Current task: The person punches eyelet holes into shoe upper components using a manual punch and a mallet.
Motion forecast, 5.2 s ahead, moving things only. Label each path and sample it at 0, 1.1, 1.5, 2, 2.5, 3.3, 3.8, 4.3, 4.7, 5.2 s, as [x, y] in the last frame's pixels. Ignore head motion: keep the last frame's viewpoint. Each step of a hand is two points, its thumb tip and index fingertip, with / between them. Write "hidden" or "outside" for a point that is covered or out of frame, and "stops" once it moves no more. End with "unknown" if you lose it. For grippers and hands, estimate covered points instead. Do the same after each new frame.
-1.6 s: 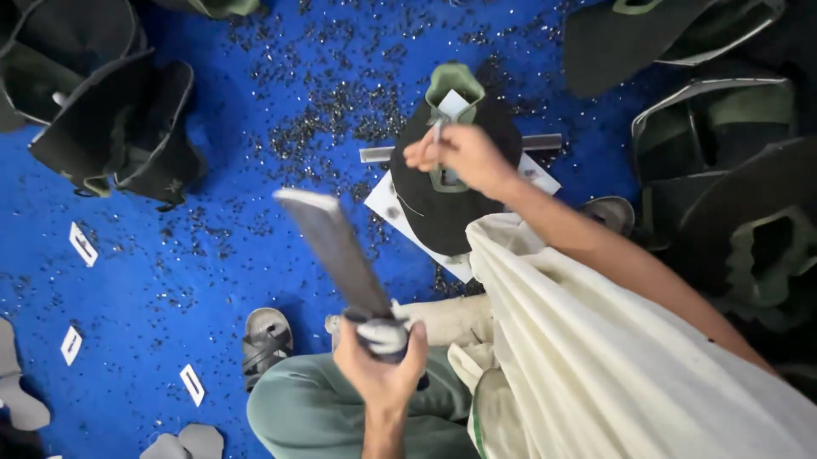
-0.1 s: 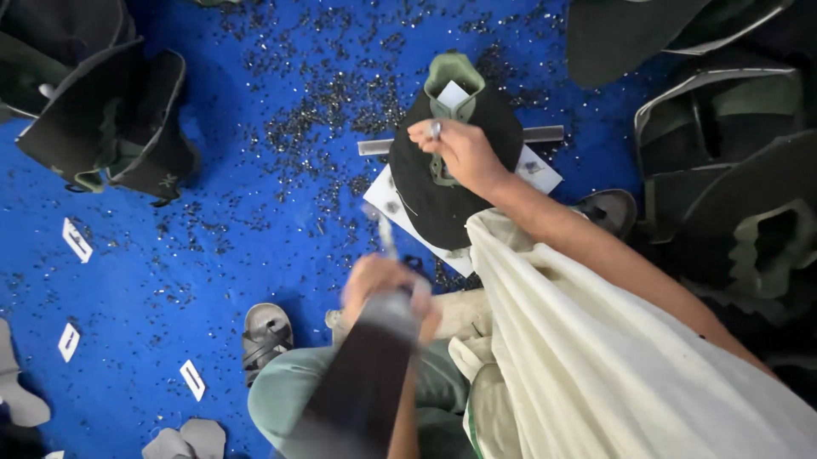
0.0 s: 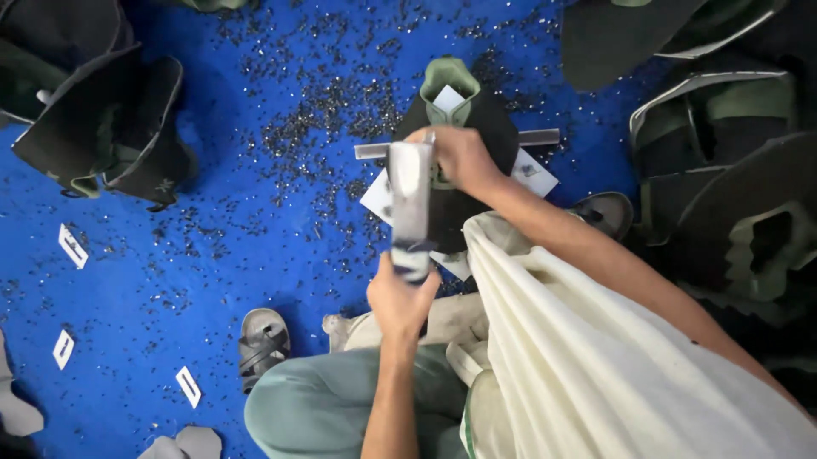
flat metal bar mallet with wrapped handle: [410, 223] [334, 394] [403, 319] [418, 320] [418, 320] [418, 320] [418, 320] [411, 298] [409, 327] [409, 280]
small steel hole punch: [430, 138] [436, 90] [528, 91] [654, 65] [534, 176] outside [496, 220] [464, 141] [452, 141] [452, 178]
black shoe upper with green trim: [453, 166] [453, 166] [453, 166] [432, 72] hidden hidden hidden hidden hidden hidden
black shoe upper with green trim: [645, 31] [645, 31] [645, 31] [645, 31] [444, 151] [466, 48] [441, 163] stops
left hand: [432, 265]/[407, 257] [410, 269]/[373, 257] [416, 361]/[375, 341] [341, 29]/[340, 37] [414, 161]/[388, 114] [406, 42]/[433, 5] [424, 249]/[439, 206] [451, 336]/[418, 288] [435, 363]/[395, 314] [443, 294]/[423, 280]
right hand: [427, 137]/[415, 135] [432, 100]/[422, 93] [528, 72]/[507, 77] [625, 47]/[651, 35] [521, 142]/[528, 157] [494, 30]/outside [492, 215]/[473, 177] [454, 155]/[446, 151] [448, 156]/[443, 159] [453, 181]/[437, 170]

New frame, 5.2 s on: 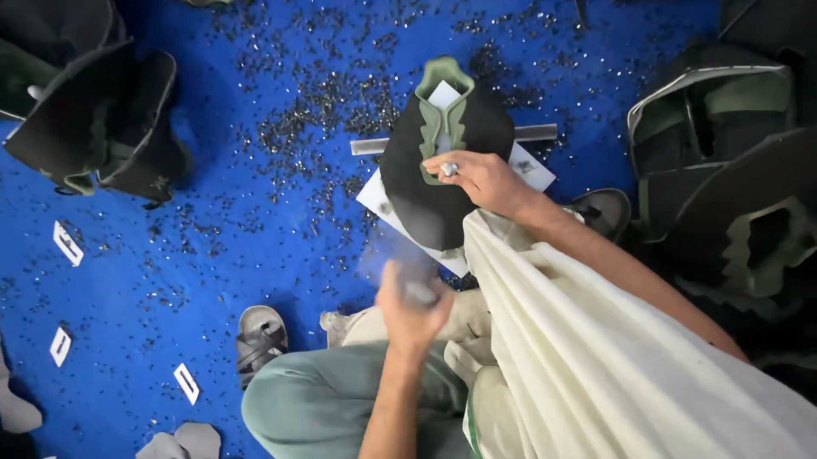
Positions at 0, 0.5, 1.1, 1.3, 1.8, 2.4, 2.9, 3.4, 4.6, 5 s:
flat metal bar mallet with wrapped handle: [406, 274] [319, 425] [342, 403] [435, 209] [394, 301] [391, 313] [321, 280] [387, 237] [355, 324] [417, 211]
small steel hole punch: [448, 171] [450, 119] [451, 107] [451, 108] [449, 111] [449, 90] [422, 133] [428, 144] [436, 87] [438, 102]
left hand: [440, 289]/[420, 274] [444, 360]/[383, 350] [434, 322]/[393, 335] [449, 263]/[420, 243] [439, 248]/[406, 235] [427, 247]/[405, 240] [406, 327]/[360, 317] [420, 276]/[397, 273] [411, 302]/[367, 297] [433, 256]/[407, 252]
right hand: [449, 173]/[433, 162] [444, 137]/[438, 140] [444, 117]/[440, 121] [445, 135]/[433, 131] [441, 116]/[437, 115] [450, 98]/[436, 91] [417, 138]/[407, 140] [416, 146]/[412, 143] [426, 79]/[420, 85] [427, 96]/[417, 96]

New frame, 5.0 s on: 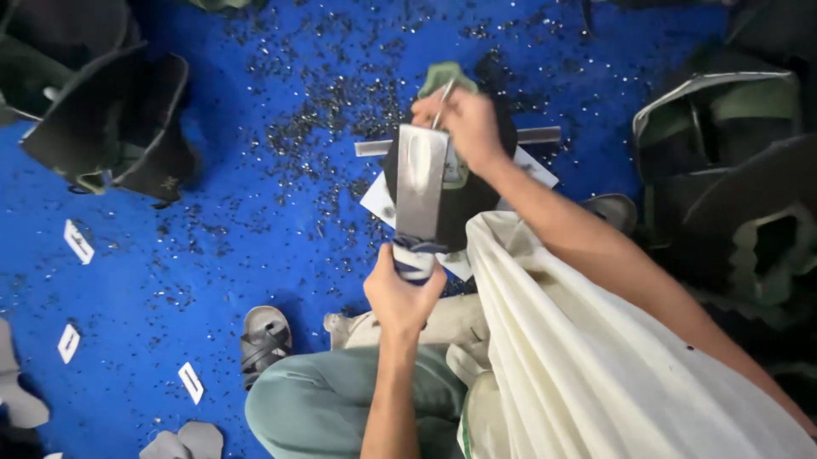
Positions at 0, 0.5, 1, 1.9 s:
flat metal bar mallet with wrapped handle: [417, 210] [413, 183] [421, 288] [421, 288]
small steel hole punch: [442, 105] [504, 94] [558, 85] [555, 168]
black shoe upper with green trim: hidden hidden outside [423, 166]
left hand: [435, 257]/[410, 252] [426, 234]/[393, 218] [404, 261]/[361, 228] [382, 160]/[362, 140]
right hand: [431, 99]/[421, 99] [417, 116]/[413, 108] [565, 69]/[554, 58] [525, 178]/[518, 171]

